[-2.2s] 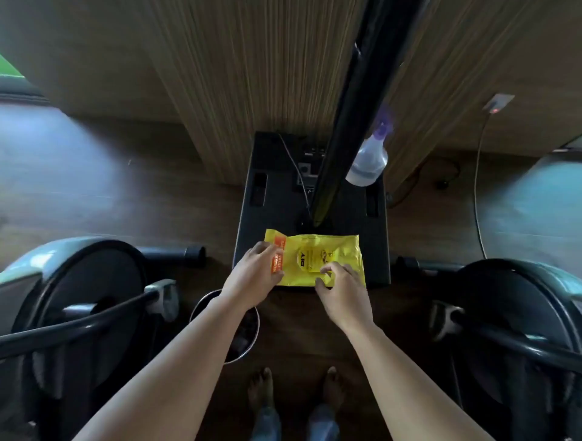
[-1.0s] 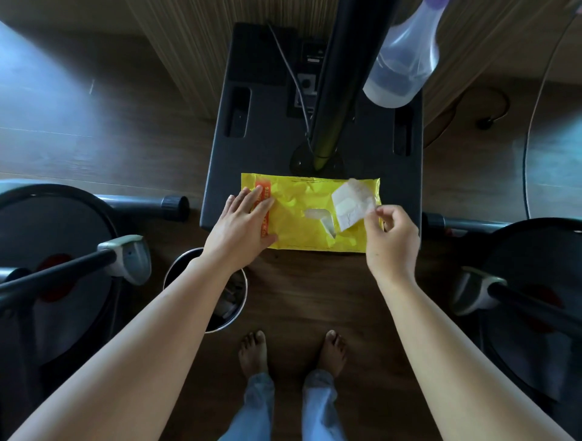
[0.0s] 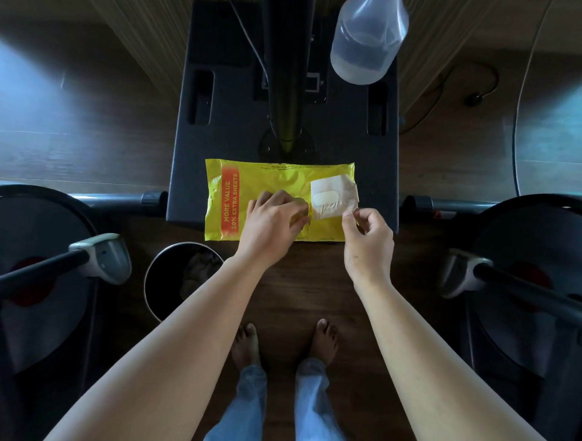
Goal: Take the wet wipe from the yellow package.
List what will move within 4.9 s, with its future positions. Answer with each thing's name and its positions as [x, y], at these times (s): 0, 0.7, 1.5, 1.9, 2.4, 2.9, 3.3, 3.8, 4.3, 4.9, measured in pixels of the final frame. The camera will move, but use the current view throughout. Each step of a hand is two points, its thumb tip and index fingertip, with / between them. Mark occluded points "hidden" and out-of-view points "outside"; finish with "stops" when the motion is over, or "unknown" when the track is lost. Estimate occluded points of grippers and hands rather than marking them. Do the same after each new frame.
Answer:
white wet wipe: hidden hidden [293, 211] [256, 193] [247, 209] [243, 204] [239, 202] stops
left hand: [304, 217]/[304, 210] [311, 217]/[310, 215] [271, 206]/[273, 204] [231, 188]/[231, 187] [247, 214]/[240, 190] [241, 219]/[238, 191] [240, 218]/[235, 188] stops
right hand: [350, 209]/[348, 214] [350, 212]/[349, 217] [346, 213]/[345, 217] [342, 214]/[341, 218] [317, 218]/[322, 219] [278, 226]/[278, 209] [266, 222]/[270, 192] [255, 224]/[266, 189] [271, 203]/[268, 182] [262, 206]/[263, 179]

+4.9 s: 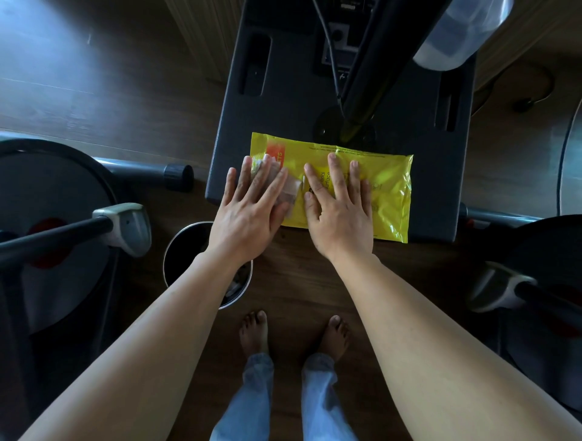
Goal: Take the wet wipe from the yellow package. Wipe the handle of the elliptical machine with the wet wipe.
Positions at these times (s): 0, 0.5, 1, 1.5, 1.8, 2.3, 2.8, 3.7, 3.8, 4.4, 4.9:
yellow wet wipe package: [330, 187] [331, 187] [330, 185] [331, 186] [330, 183] [331, 181] [332, 184] [370, 208] stops
white wet wipe: [283, 182] [283, 182] [282, 182] [272, 177] [277, 175] [276, 169] [269, 169] [207, 166] [180, 177] hidden hidden
left hand: [283, 203]/[278, 168] [284, 202]/[279, 167] [281, 200]/[286, 174] [264, 189]/[276, 168] [282, 183]/[264, 151] [281, 182]/[268, 150] [270, 186]/[272, 160] [175, 180]/[190, 148] [132, 195]/[158, 162] unknown
right hand: [310, 194]/[314, 164] [311, 194]/[324, 160] [313, 202]/[325, 165] [310, 209]/[319, 173] [310, 202]/[318, 168] [310, 203]/[318, 167] [321, 195]/[320, 169] [323, 194]/[320, 200] [303, 206]/[303, 212] unknown

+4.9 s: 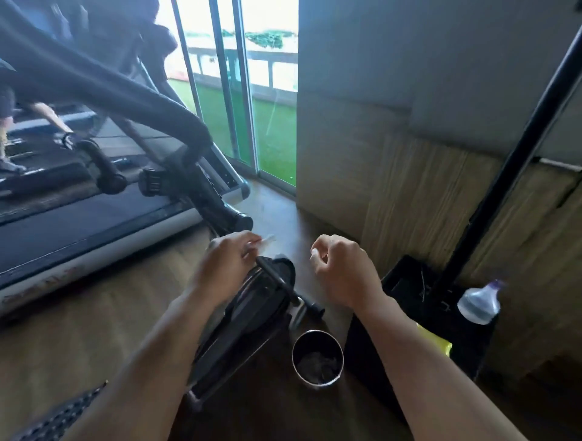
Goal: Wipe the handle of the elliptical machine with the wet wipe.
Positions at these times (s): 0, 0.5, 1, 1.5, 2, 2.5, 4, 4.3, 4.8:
white wet wipe: [266, 245] [180, 176] outside outside outside outside outside outside outside
left hand: [255, 248]/[263, 240] [137, 173]/[135, 148] outside outside outside outside outside outside outside
right hand: [315, 249]/[314, 256] [217, 160]/[209, 158] [126, 77]/[110, 51] [113, 83]/[87, 59] [116, 81]/[86, 58] [112, 86]/[82, 61] [16, 85]/outside [17, 38]/outside [7, 44]/outside

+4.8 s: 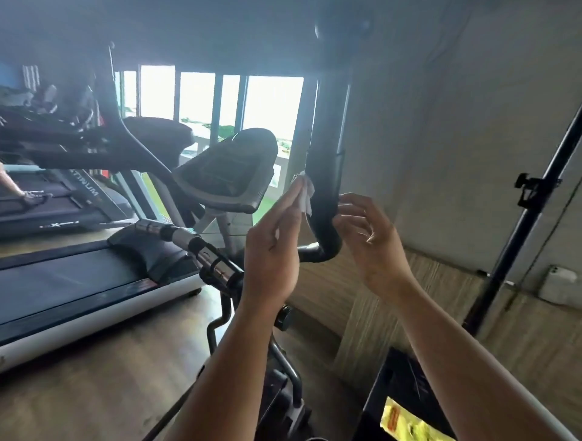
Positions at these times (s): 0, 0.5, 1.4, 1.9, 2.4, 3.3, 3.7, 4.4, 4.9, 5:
white wet wipe: [305, 193] [305, 194] [311, 237] [323, 250] [324, 250] [326, 262] [331, 252] [343, 206] [344, 181] [346, 156]
left hand: [296, 207]/[301, 179] [308, 208]/[303, 189] [323, 242]/[307, 232] [331, 249]/[322, 247] [330, 251]/[324, 249] [329, 263]/[325, 261] [328, 258]/[334, 252] [345, 227]/[336, 209] [343, 197]/[338, 179] [345, 181]/[339, 163]
right hand: [334, 215]/[338, 196] [333, 217]/[338, 196] [343, 224]/[334, 212] [342, 234]/[336, 228] [349, 235]/[351, 231] [336, 241]/[336, 235] [342, 240]/[337, 234] [342, 235]/[339, 225] stops

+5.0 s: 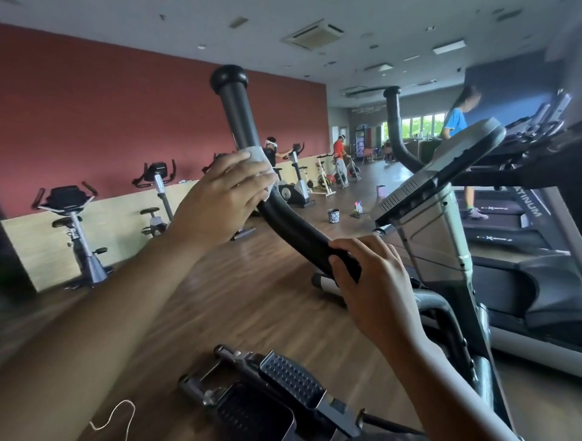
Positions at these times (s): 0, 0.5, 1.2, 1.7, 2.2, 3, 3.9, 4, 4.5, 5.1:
white wet wipe: [258, 164] [265, 171] [308, 236] [316, 248] [354, 269] [322, 259] [399, 307] [401, 307] [407, 303] [410, 301]
left hand: [261, 185]/[267, 169] [267, 205]/[277, 189] [311, 251]/[317, 232] [317, 256]/[325, 241] [349, 282]/[354, 267] [284, 238]/[269, 212] [326, 268]/[280, 231] stops
right hand: [335, 260]/[332, 244] [336, 260]/[333, 244] [398, 300]/[394, 285] [402, 302]/[398, 284] [402, 300]/[398, 285] [314, 251]/[317, 237] [393, 306]/[394, 280] [394, 307]/[396, 281] [397, 318]/[398, 279] [395, 312]/[394, 279]

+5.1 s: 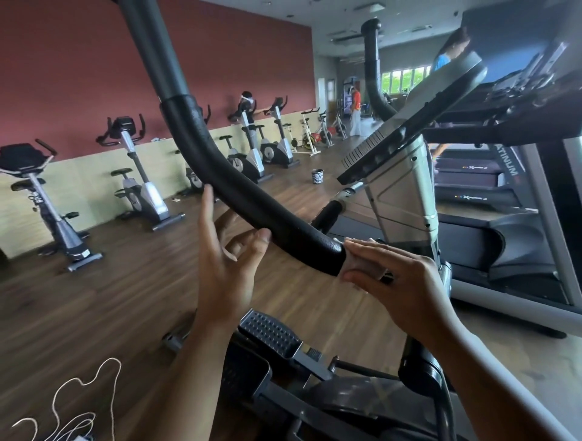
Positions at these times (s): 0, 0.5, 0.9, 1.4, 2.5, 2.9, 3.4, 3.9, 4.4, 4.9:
white wet wipe: [359, 266] [264, 214] [223, 174] [198, 133] [258, 203] [305, 243] [337, 265] [265, 292] [170, 302] [144, 307]
left hand: [265, 231]/[211, 187] [213, 191]/[176, 162] [204, 184]/[181, 155] [206, 185]/[183, 154] [236, 219]/[211, 187] [246, 218]/[212, 186] [248, 236]/[216, 194] [246, 284]/[265, 282] [167, 294]/[172, 295] [139, 295]/[151, 293]
right hand: [343, 277]/[345, 242] [256, 211]/[260, 191] [210, 166]/[213, 167] [188, 125]/[184, 124] [247, 204]/[244, 202] [297, 251]/[291, 214] [333, 277]/[340, 245] [266, 275]/[269, 264] [174, 305]/[165, 300] [162, 316]/[151, 306]

